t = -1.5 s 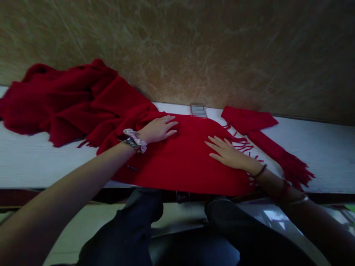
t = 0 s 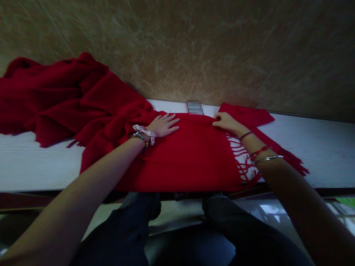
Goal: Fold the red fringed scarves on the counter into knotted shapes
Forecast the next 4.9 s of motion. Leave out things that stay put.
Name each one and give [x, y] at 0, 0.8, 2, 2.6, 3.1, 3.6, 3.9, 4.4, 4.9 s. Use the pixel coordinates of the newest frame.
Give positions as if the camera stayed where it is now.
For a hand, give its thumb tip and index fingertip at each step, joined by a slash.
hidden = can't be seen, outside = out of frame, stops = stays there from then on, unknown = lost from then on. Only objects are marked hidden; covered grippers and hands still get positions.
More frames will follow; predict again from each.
long red fringed scarf: [184, 151] [184, 150] [185, 151] [184, 150] [178, 151] [169, 140] [169, 140] [169, 140] [179, 145]
knotted red fringed scarf: [255, 130] [255, 130] [255, 130] [255, 130] [253, 128] [267, 128] [275, 127] [282, 130] [278, 132]
right hand: [215, 124]/[215, 124] [212, 130]/[210, 128] [228, 113]/[225, 109] [211, 123]/[211, 118] [235, 127]/[236, 118] [249, 128]/[249, 120] [258, 127]/[257, 121] [252, 124]/[253, 117] [217, 140]/[216, 131]

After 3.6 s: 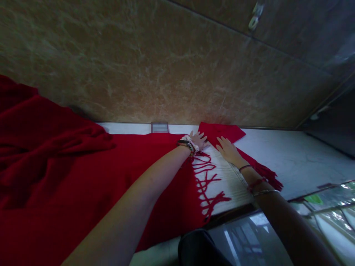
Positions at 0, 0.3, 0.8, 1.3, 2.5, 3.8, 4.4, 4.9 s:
long red fringed scarf: [130, 170] [130, 170] [130, 170] [144, 175] [152, 169] [152, 170] [153, 170] [155, 169]
knotted red fringed scarf: [231, 146] [239, 143] [243, 146] [241, 149] stops
left hand: [209, 144]/[207, 138] [218, 142]/[216, 137] [204, 141]/[206, 132] [135, 160]/[139, 149] [143, 158]/[145, 148] [149, 188]/[149, 159] [148, 172]/[145, 154] unknown
right hand: [217, 145]/[217, 138] [225, 144]/[225, 137] [218, 143]/[219, 135] [184, 165]/[184, 153] [191, 160]/[192, 150] [163, 176]/[167, 160] [154, 174]/[161, 155] [190, 164]/[193, 153]

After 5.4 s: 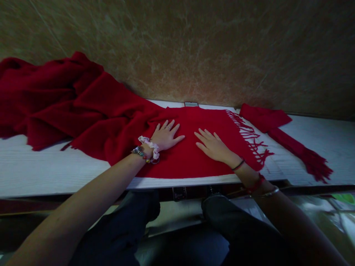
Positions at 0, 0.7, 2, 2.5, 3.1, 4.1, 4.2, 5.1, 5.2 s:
right hand: [196, 144]/[194, 133] [241, 138]/[237, 133] [268, 148]/[265, 142] [273, 152]/[266, 148] [272, 151]/[264, 149] [237, 125]/[234, 124] [243, 125]/[241, 125] [229, 116]/[226, 114] [234, 117]/[231, 116]

